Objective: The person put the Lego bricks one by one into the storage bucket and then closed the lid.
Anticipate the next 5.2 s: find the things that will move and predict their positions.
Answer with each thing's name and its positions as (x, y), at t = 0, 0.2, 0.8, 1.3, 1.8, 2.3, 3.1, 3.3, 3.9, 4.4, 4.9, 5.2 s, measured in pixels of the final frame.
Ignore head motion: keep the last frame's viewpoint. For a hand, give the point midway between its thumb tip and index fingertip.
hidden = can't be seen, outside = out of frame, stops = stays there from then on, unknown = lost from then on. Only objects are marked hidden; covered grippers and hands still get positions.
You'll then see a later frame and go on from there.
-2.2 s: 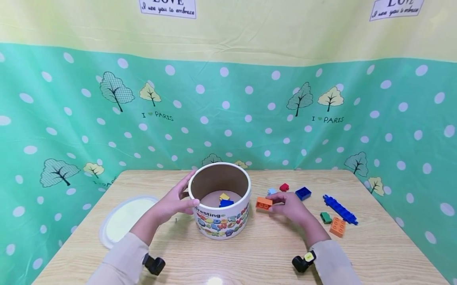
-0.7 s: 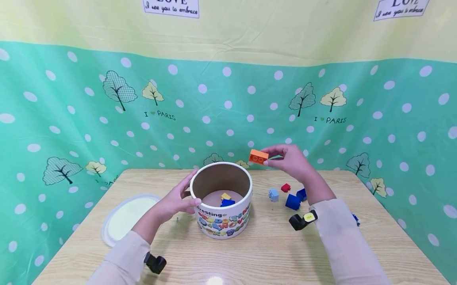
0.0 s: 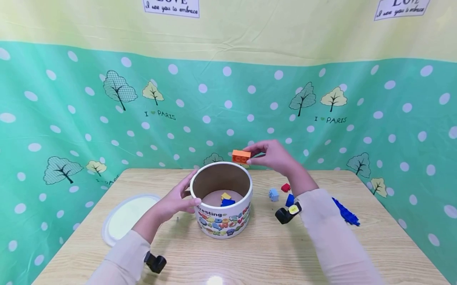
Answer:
orange Lego brick: (241, 157) (235, 158) (219, 177) (211, 202) stops
right hand: (243, 157) (237, 158) (223, 163) (232, 163) (244, 165) (253, 169) (272, 180) (276, 183) (294, 192) (309, 200) (324, 208) (331, 213)

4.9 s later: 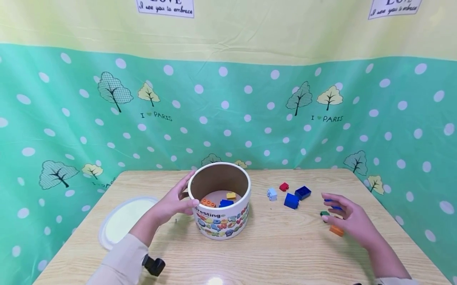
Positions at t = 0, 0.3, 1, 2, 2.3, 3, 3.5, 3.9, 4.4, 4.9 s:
orange Lego brick: (336, 230) (336, 230) (336, 230) (338, 223) (331, 216) (300, 195) (280, 179) (265, 171) (255, 163) (237, 158)
right hand: (322, 207) (328, 211) (338, 220) (340, 223) (332, 216) (299, 194) (280, 179) (265, 171) (253, 162) (236, 158)

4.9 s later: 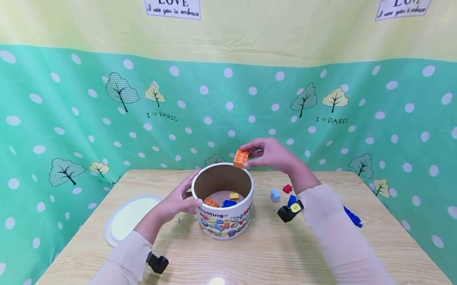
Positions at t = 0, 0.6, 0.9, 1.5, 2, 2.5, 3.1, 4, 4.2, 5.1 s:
orange Lego brick: (241, 158) (221, 163) (217, 197) stops
right hand: (239, 159) (219, 161) (217, 160) (229, 162) (252, 168) (271, 175) (293, 187) (301, 199) (300, 199) (296, 205)

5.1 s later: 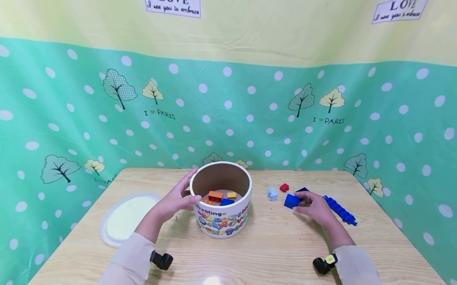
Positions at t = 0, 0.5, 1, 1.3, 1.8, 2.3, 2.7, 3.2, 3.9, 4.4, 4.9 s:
dark blue cube Lego brick: (291, 202) (291, 202) (285, 192) (277, 182) (262, 165) (249, 156) (235, 157) (222, 158) (213, 188) stops
right hand: (293, 203) (293, 203) (287, 193) (279, 182) (265, 165) (250, 156) (235, 155) (222, 156) (229, 158) (237, 162) (245, 166)

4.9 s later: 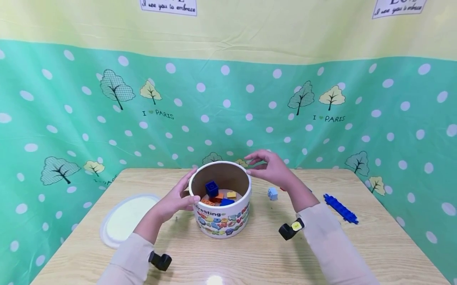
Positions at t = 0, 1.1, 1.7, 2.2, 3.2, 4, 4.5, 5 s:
light blue Lego piece: (273, 194) (273, 194) (273, 194) (273, 193) (270, 185) (249, 156) (234, 153) (226, 158)
right hand: (244, 166) (268, 177) (274, 189) (272, 193) (270, 185) (248, 156) (233, 152) (226, 157)

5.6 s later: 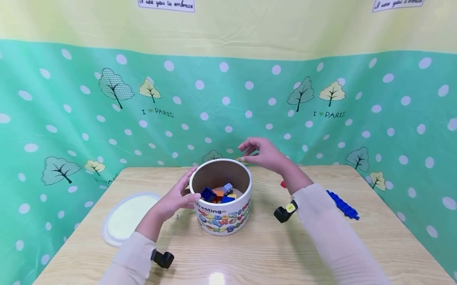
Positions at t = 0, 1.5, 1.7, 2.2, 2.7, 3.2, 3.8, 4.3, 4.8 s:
small green Lego brick: (327, 213) (327, 213) (327, 213) (327, 213) (327, 213) (327, 213) (322, 213) (319, 212) (309, 203)
right hand: (237, 155) (311, 183) (318, 189) (322, 206) (325, 213) (323, 215) (322, 217) (319, 215) (309, 206)

